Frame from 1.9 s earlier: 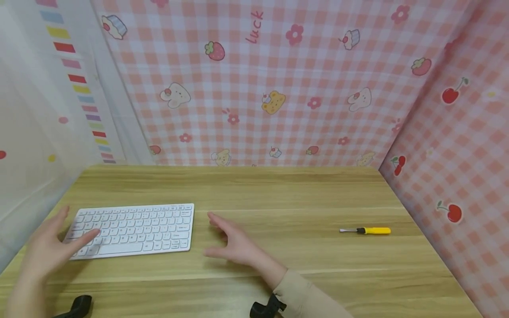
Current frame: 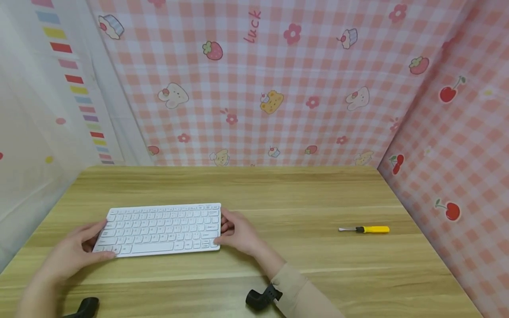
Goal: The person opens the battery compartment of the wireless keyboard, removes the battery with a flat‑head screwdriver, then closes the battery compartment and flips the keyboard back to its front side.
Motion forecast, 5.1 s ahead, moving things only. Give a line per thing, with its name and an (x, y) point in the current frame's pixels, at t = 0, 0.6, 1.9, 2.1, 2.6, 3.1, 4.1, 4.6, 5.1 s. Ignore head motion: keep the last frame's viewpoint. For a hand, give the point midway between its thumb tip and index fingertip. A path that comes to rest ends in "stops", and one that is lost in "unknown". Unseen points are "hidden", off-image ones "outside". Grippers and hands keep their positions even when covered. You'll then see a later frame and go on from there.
white wireless keyboard: (159, 230) (199, 224) (237, 229) stops
left hand: (117, 234) (153, 230) (187, 234) (188, 233) (190, 220) (227, 211) (282, 227) (288, 227) (289, 224)
right hand: (218, 221) (251, 214) (288, 220) (289, 220) (290, 219) (290, 219) (304, 210) (310, 204) (310, 204)

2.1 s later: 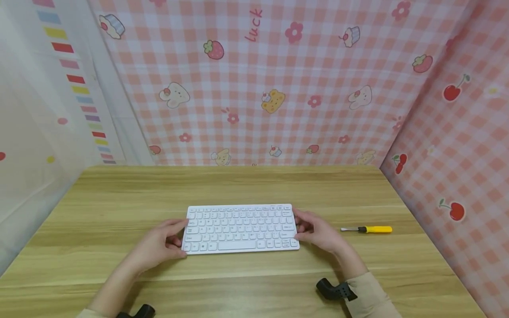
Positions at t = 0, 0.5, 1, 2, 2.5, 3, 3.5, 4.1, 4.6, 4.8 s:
white wireless keyboard: (240, 228) (241, 228) (241, 228) (241, 228) (240, 229) (240, 228) (244, 218) (249, 206) (250, 201) (252, 199)
left hand: (190, 233) (191, 220) (229, 211) (284, 227) (290, 227) (291, 223) (293, 200) (282, 172) (270, 165) (265, 162)
right hand: (290, 219) (291, 219) (291, 219) (306, 209) (312, 203) (311, 203) (304, 208) (295, 209) (283, 210) (281, 210)

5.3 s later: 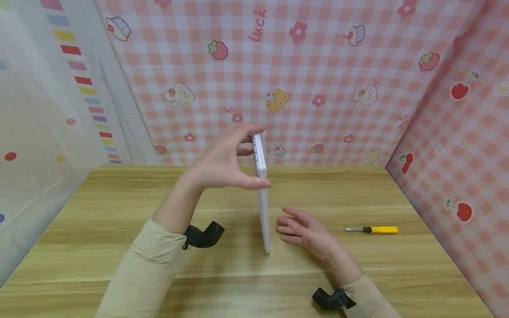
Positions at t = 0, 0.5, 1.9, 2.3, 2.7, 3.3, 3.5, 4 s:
white wireless keyboard: (263, 194) (267, 193) (252, 200) (251, 209) (250, 218) (249, 226) stops
small white battery cover: hidden hidden (294, 194) (292, 194) (288, 198) (284, 204) stops
left hand: (265, 156) (259, 152) (210, 181) (206, 200) (204, 213) (203, 223) stops
right hand: (283, 212) (282, 212) (298, 206) (299, 205) (297, 208) (295, 211) stops

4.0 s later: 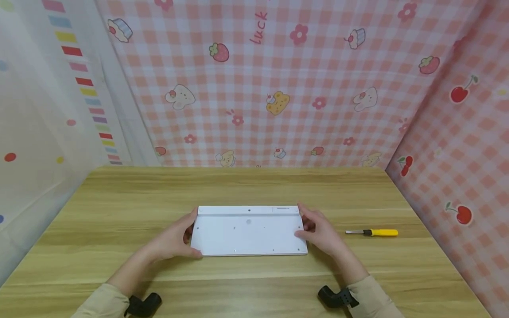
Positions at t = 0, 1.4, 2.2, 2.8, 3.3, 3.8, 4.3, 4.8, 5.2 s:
left hand: (202, 226) (202, 227) (236, 211) (246, 205) (249, 208) stops
right hand: (295, 215) (295, 218) (296, 215) (289, 209) (282, 208) stops

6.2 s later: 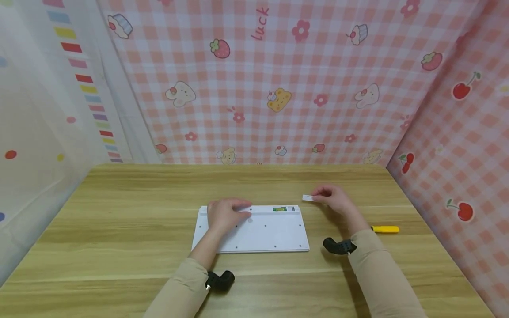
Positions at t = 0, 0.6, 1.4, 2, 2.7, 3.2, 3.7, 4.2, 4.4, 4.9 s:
yellow-handled flat-head screwdriver: (375, 230) (375, 230) (375, 229) (374, 229) (371, 221) (352, 207) (336, 202) (321, 200) (315, 201) (309, 200)
right hand: (309, 195) (311, 193) (339, 203) (366, 220) (370, 218) (355, 204) (341, 196) (327, 192) (321, 193) (313, 191)

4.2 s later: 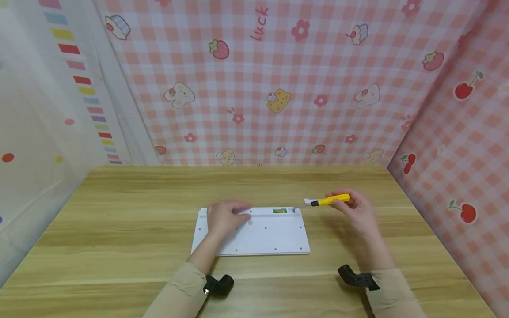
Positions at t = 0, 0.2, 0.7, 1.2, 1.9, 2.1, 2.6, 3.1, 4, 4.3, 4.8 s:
yellow-handled flat-head screwdriver: (321, 201) (316, 203) (310, 201) (304, 196) (299, 195) (299, 195) (296, 196) (296, 197) (309, 201) stops
right hand: (328, 194) (321, 195) (314, 193) (305, 184) (298, 181) (299, 181) (293, 182) (292, 183) (317, 190) stops

